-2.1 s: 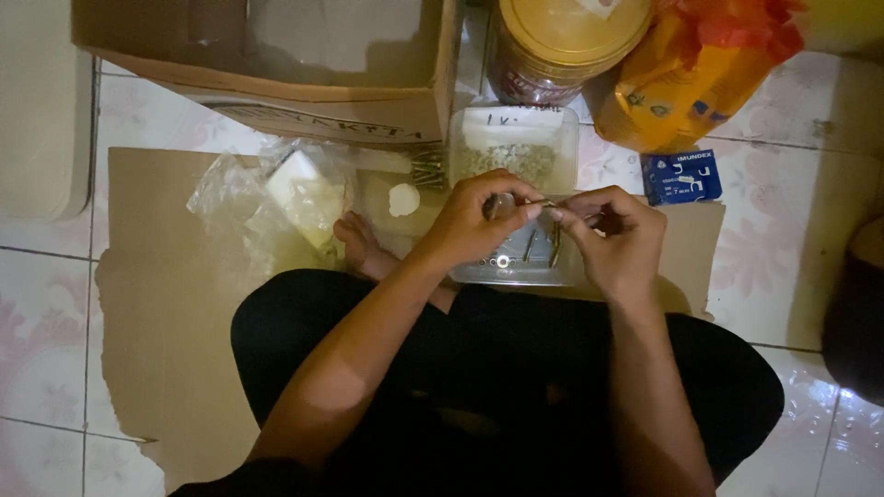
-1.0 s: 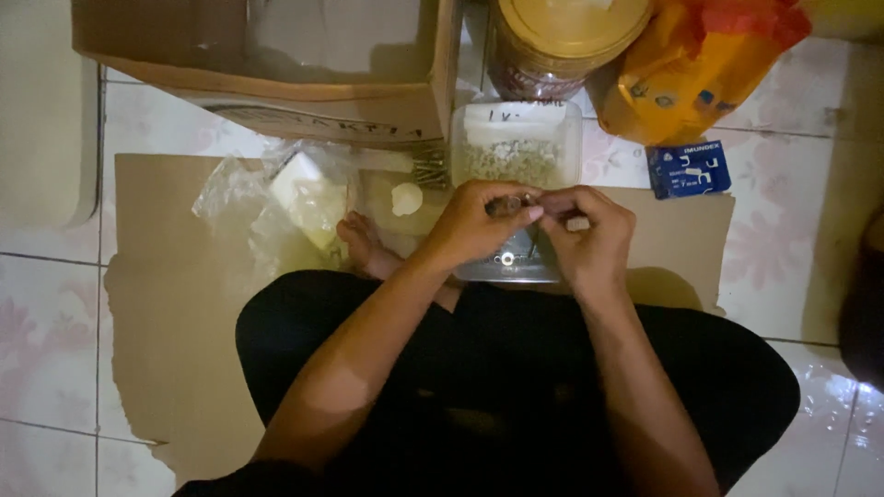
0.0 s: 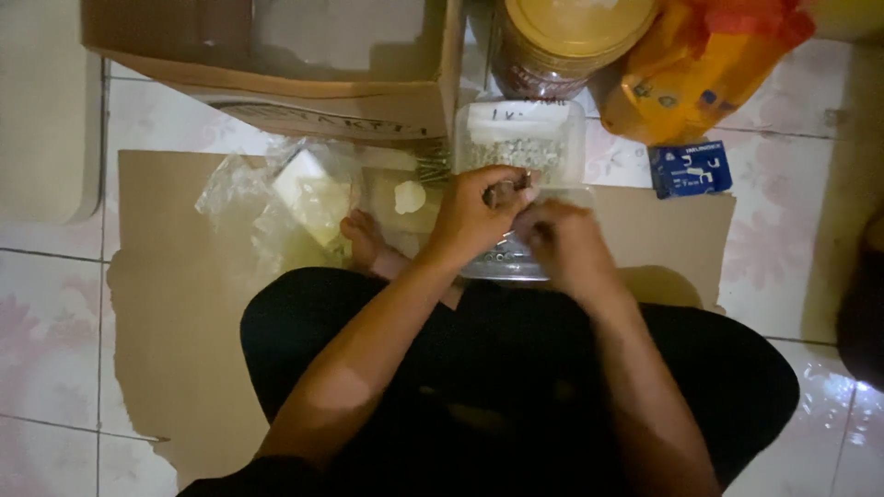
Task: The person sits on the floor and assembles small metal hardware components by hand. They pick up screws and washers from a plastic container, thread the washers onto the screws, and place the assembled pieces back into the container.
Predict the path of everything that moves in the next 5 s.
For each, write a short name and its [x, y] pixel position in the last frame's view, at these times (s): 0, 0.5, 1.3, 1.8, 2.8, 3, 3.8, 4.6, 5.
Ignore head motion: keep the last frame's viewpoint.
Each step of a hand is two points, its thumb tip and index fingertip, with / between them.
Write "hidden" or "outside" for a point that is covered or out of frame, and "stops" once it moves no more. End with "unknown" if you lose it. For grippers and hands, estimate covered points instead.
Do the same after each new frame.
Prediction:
small clear plastic bag of screws: [503, 192] [518, 206] [518, 206] [505, 188] [497, 197] [512, 200] [529, 222] stops
small metal washer: hidden hidden hidden hidden hidden [543, 183] [565, 214] stops
left hand: [532, 194]/[530, 181] [535, 208]/[547, 191] [540, 208]/[548, 192] [528, 184]/[533, 169] [533, 194]/[525, 175] [540, 203]/[536, 184] [547, 223]/[557, 211] [541, 224]/[554, 209] [535, 223]/[550, 211]
right hand: [531, 237]/[519, 233] [548, 192]/[556, 186] [550, 188]/[567, 186] [517, 224]/[535, 203] [528, 235]/[527, 226] [567, 195]/[578, 189] [569, 222]/[574, 212] [559, 226]/[568, 216] [546, 221]/[572, 220]

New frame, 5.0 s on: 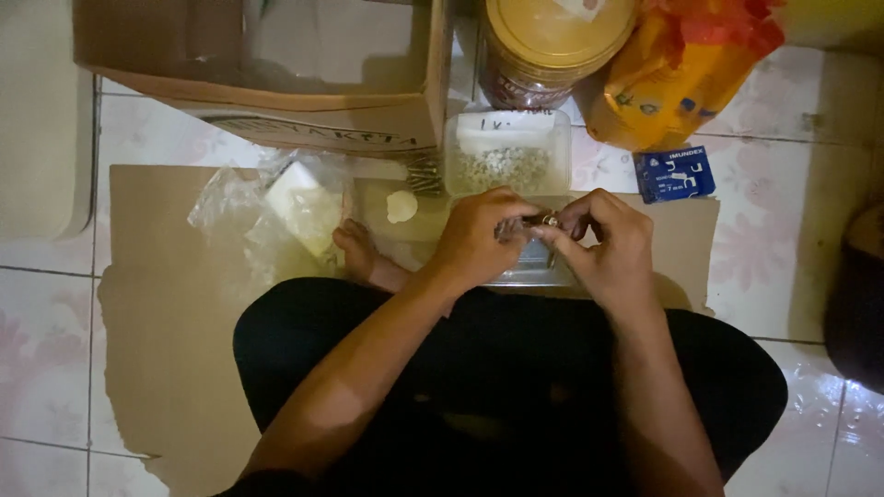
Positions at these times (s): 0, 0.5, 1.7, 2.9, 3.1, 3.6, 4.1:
small metal washer: [550, 220] [544, 205] [534, 199] hidden hidden hidden hidden
left hand: [525, 229]/[539, 217] [536, 226]/[539, 208] [516, 224]/[528, 206] [541, 240]/[531, 171] [550, 248]/[536, 175] [532, 235]/[532, 197] [533, 233]/[529, 202]
right hand: [535, 226]/[560, 226] [542, 215]/[556, 203] [539, 208]/[538, 181] [567, 197]/[551, 200] [525, 223]/[523, 224] [521, 216]/[529, 228] [560, 197]/[571, 191]

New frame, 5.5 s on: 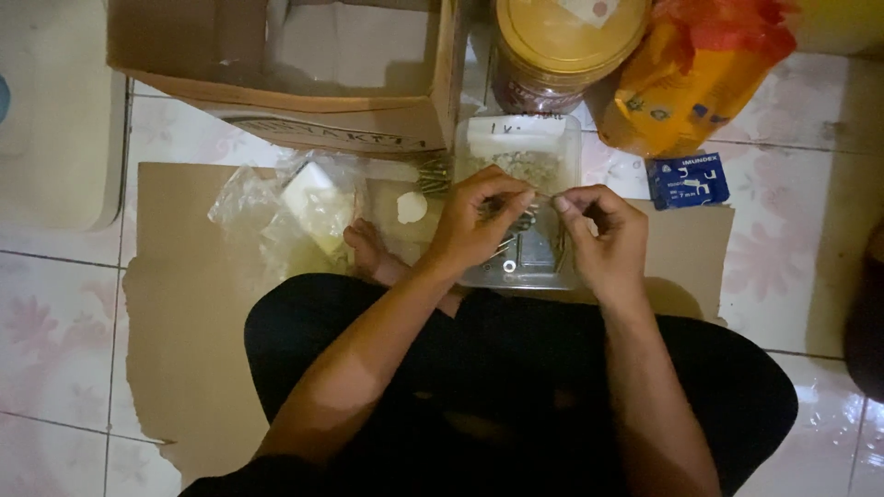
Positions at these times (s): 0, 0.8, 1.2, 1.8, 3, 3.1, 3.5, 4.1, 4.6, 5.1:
left hand: [533, 198]/[533, 193] [529, 196]/[531, 197] [532, 198]/[532, 197] [536, 206]/[525, 204] [529, 203]/[519, 202] [527, 201]/[519, 197] [527, 200]/[520, 193] [521, 196]/[515, 188] [525, 206]/[521, 199] [535, 208]/[529, 197]
right hand: [558, 201]/[560, 199] [556, 209]/[559, 209] [558, 204]/[558, 207] [567, 194]/[567, 199] [554, 196]/[559, 195] [557, 195]/[560, 192] [564, 190]/[562, 198] [559, 190]/[560, 198] [535, 203]/[537, 199] [539, 204]/[541, 204]

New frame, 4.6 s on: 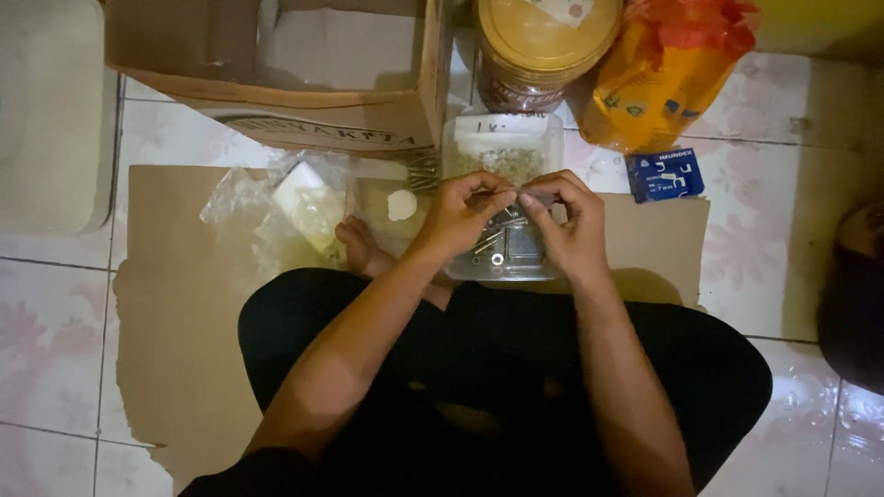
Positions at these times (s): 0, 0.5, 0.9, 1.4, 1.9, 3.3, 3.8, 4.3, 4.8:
small clear plastic bag of screws: [510, 211] [513, 215] [512, 212] [513, 214] [518, 217] [522, 210] [519, 211] [517, 219] [550, 244]
left hand: [512, 198]/[508, 192] [522, 200]/[515, 190] [511, 198]/[510, 190] [513, 200]/[510, 193] [518, 204]/[515, 198] [524, 205]/[514, 199] [509, 211]/[511, 207] [502, 223]/[507, 212] [545, 224]/[542, 216]
right hand: [521, 194]/[523, 191] [525, 196]/[527, 196] [524, 198]/[527, 196] [525, 199]/[529, 197] [527, 205]/[533, 202] [550, 197]/[549, 196] [547, 208]/[543, 203] [538, 221]/[542, 211] [575, 255]/[576, 246]

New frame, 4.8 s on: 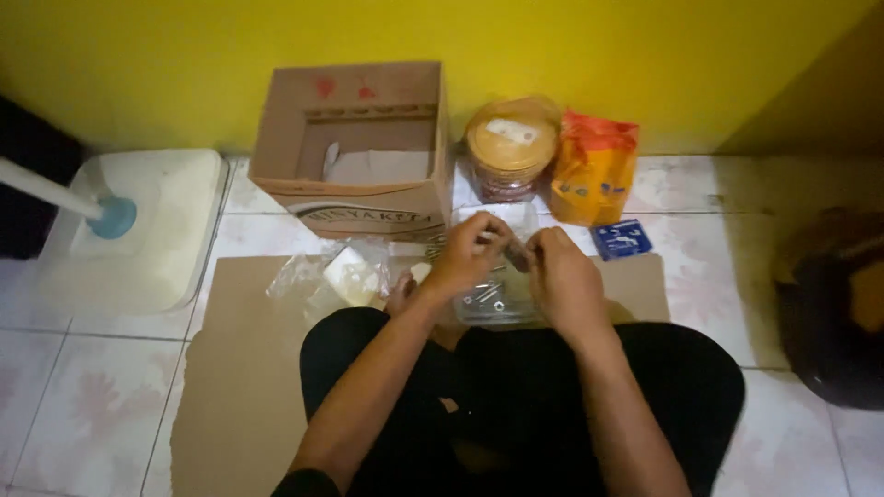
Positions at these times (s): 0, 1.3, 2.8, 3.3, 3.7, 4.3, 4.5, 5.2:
small clear plastic bag of screws: [515, 251] [538, 307] [503, 265] [510, 262] [445, 242] [442, 247] [428, 244] [436, 249]
left hand: [510, 238]/[508, 234] [517, 335]/[540, 269] [495, 269]/[501, 250] [505, 268]/[509, 262] [451, 239]/[446, 227] [424, 243]/[420, 249] [411, 236]/[408, 241] [337, 260]/[338, 255]
right hand: [532, 257]/[532, 252] [578, 302]/[567, 295] [514, 268]/[510, 254] [514, 259]/[514, 249] [453, 226]/[451, 222] [449, 245]/[448, 241] [424, 252]/[425, 238] [377, 267]/[383, 265]

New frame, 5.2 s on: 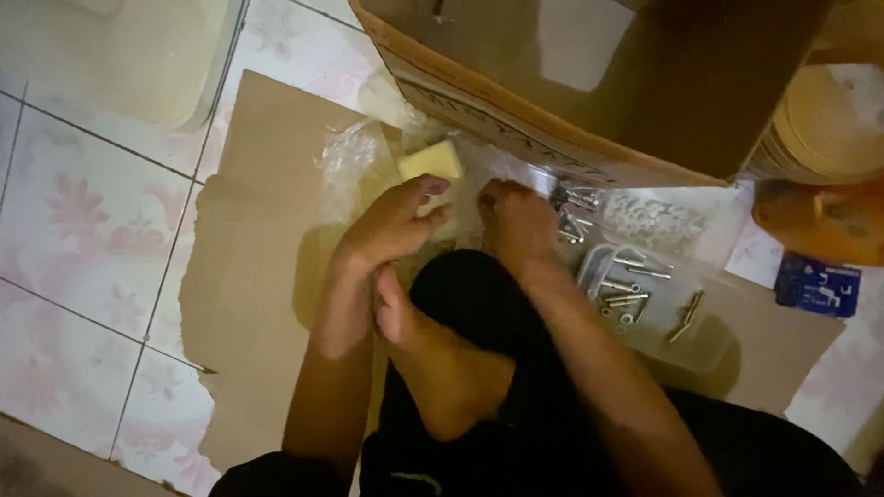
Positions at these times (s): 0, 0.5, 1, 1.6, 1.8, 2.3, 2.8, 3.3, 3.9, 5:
small empty clear plastic bag: [472, 193] [737, 281] [805, 298] [747, 306] [767, 303] [758, 282] [748, 286] [734, 278] [727, 273] [717, 252]
left hand: [450, 209]/[445, 187] [762, 349]/[756, 261] [769, 321]/[771, 305] [775, 370]/[807, 287] [725, 331]/[815, 277] [753, 303]/[801, 274] [749, 319]/[792, 279] [736, 307]/[759, 270] [735, 297]/[740, 274] [758, 268]/[753, 254]
right hand: [485, 205]/[492, 203] [745, 259]/[780, 286] [760, 299]/[814, 263] [762, 314]/[789, 268] [778, 301]/[816, 279] [779, 285]/[780, 292] [680, 302]/[680, 291] [673, 297]/[665, 291] [665, 298]/[665, 297] [684, 300]/[677, 300]

